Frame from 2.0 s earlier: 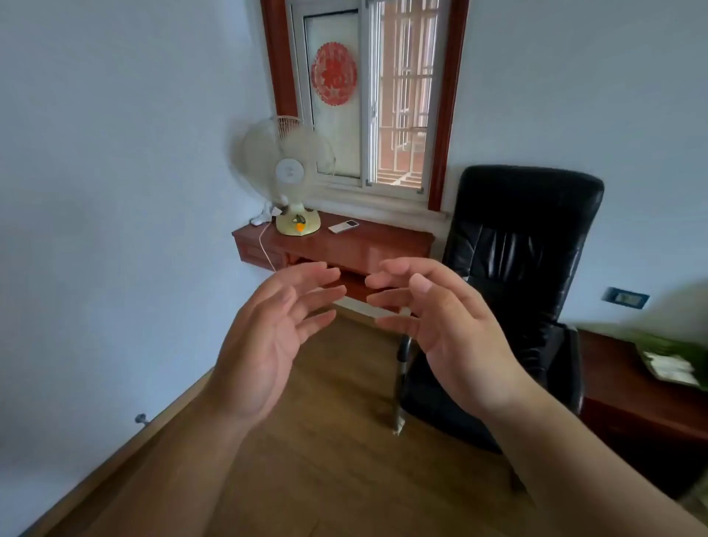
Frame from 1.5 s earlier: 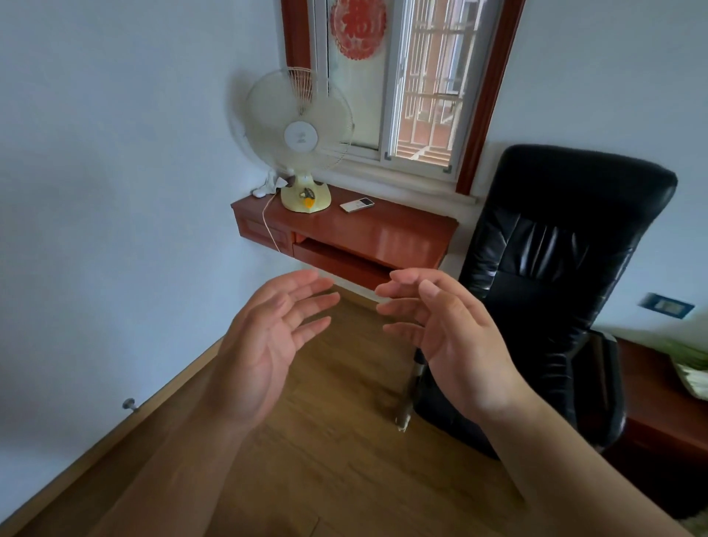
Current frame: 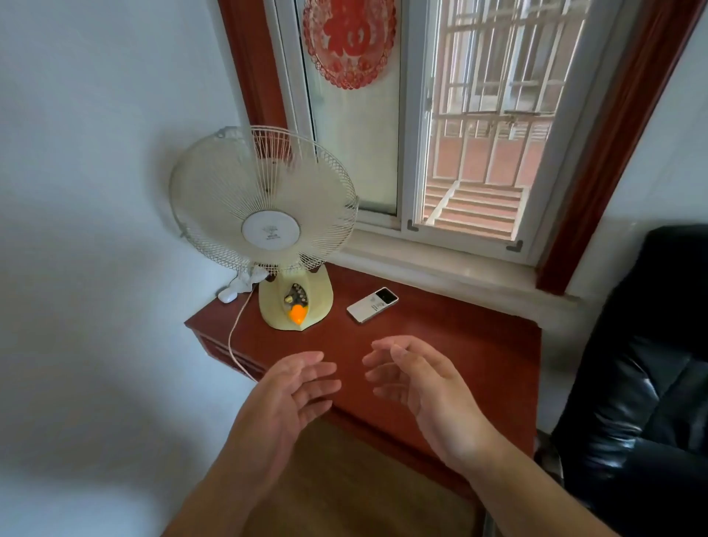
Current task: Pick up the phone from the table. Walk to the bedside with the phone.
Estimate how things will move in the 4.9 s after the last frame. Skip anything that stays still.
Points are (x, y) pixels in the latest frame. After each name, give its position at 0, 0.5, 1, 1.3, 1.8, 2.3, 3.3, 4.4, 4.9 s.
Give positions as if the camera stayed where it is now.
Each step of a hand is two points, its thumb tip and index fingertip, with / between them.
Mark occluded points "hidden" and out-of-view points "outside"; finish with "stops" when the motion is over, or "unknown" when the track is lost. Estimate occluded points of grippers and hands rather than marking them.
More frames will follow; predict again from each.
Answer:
white smartphone: (373, 304) (373, 304) (373, 304) (373, 304) (373, 303) (376, 307) (380, 296) (499, 410) hidden
left hand: (307, 363)/(323, 355) (325, 290)/(338, 290) (345, 282)/(351, 286) (349, 286)/(353, 289) (361, 280)/(363, 291) (368, 292)/(372, 297) (368, 291)/(373, 284) (467, 398)/(486, 384) unknown
right hand: (389, 347)/(371, 351) (370, 290)/(358, 291) (374, 285)/(366, 285) (380, 293)/(376, 295) (376, 294)/(375, 297) (383, 297)/(380, 300) (403, 278)/(399, 280) (572, 473)/(554, 445) unknown

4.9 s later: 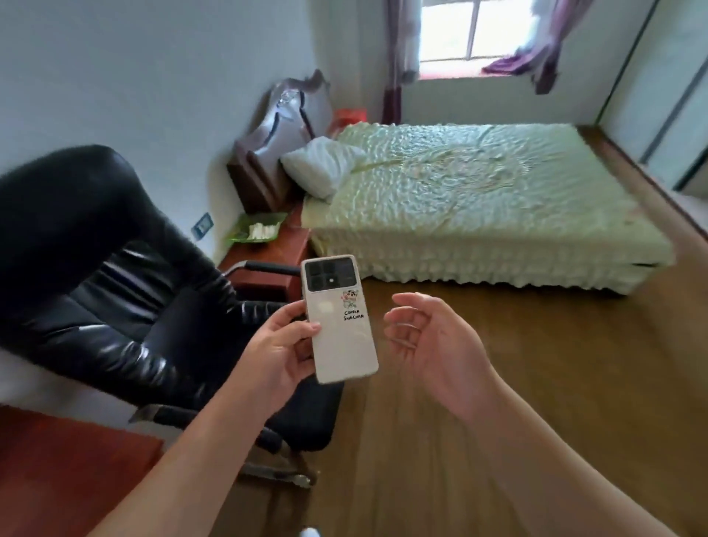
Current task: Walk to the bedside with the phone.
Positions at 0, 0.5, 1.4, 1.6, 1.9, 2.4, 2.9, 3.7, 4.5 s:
white smartphone: (340, 318) (467, 252) (574, 174) (622, 168) (698, 145) outside outside outside outside
left hand: (318, 332)/(319, 308) (450, 254)/(456, 240) (557, 174)/(568, 163) (606, 166)/(616, 158) (677, 145)/(687, 133) outside outside outside outside
right hand: (412, 302)/(390, 302) (532, 251)/(513, 247) (643, 170)/(631, 169) (699, 161)/(686, 159) outside outside outside outside outside

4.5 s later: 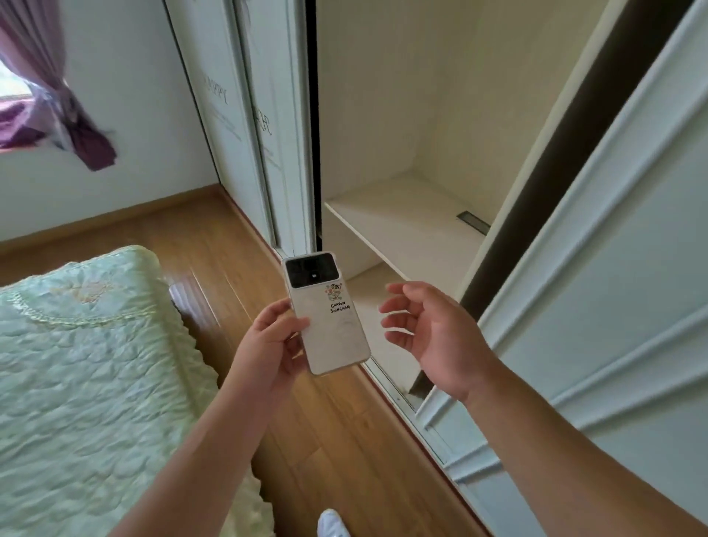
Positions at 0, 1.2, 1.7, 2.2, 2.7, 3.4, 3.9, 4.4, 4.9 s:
white smartphone: (326, 312) (170, 120) (126, 96) (84, 71) (48, 57) outside outside outside outside
left hand: (307, 325)/(304, 304) (163, 127)/(155, 115) (119, 98)/(113, 95) (76, 76)/(69, 67) (43, 59)/(35, 55) outside outside outside outside
right hand: (406, 292)/(389, 294) (224, 98)/(215, 101) (161, 74)/(155, 78) (111, 45)/(105, 49) (68, 34)/(62, 35) outside outside outside outside

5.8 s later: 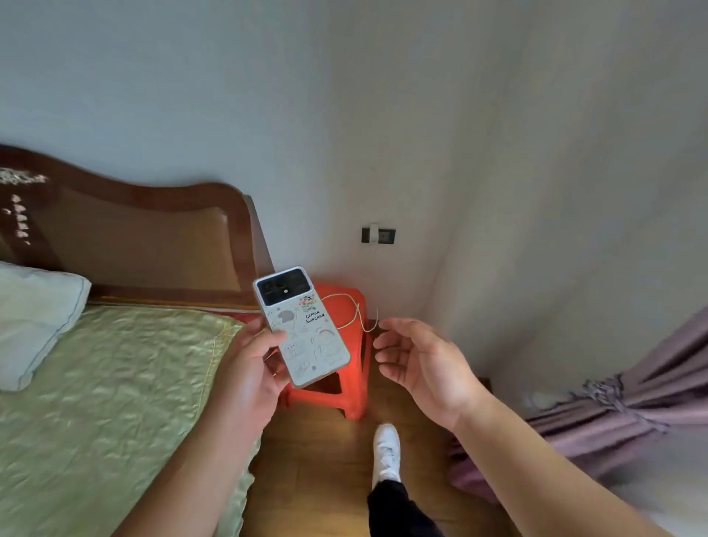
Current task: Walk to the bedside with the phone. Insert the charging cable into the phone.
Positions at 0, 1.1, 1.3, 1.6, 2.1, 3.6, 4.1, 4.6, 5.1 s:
white smartphone: (302, 327) (323, 282) (325, 295) (322, 294) (321, 295) (305, 266) (307, 274) (303, 302) (304, 307)
white charging cable: (356, 313) (356, 313) (356, 313) (357, 307) (354, 302) (327, 282) (330, 280) (323, 309) (317, 305)
left hand: (285, 337)/(285, 313) (318, 286)/(315, 280) (320, 298)/(316, 292) (317, 297)/(313, 291) (315, 297)/(313, 292) (299, 270)/(298, 264) (303, 279)/(300, 273) (300, 304)/(297, 300) (290, 309)/(292, 309)
right hand: (392, 325)/(377, 325) (349, 307)/(348, 312) (351, 315)/(352, 318) (350, 308)/(355, 308) (352, 306)/(352, 304) (320, 282)/(319, 288) (322, 283)/(321, 290) (339, 276)/(335, 279) (322, 277)/(316, 280)

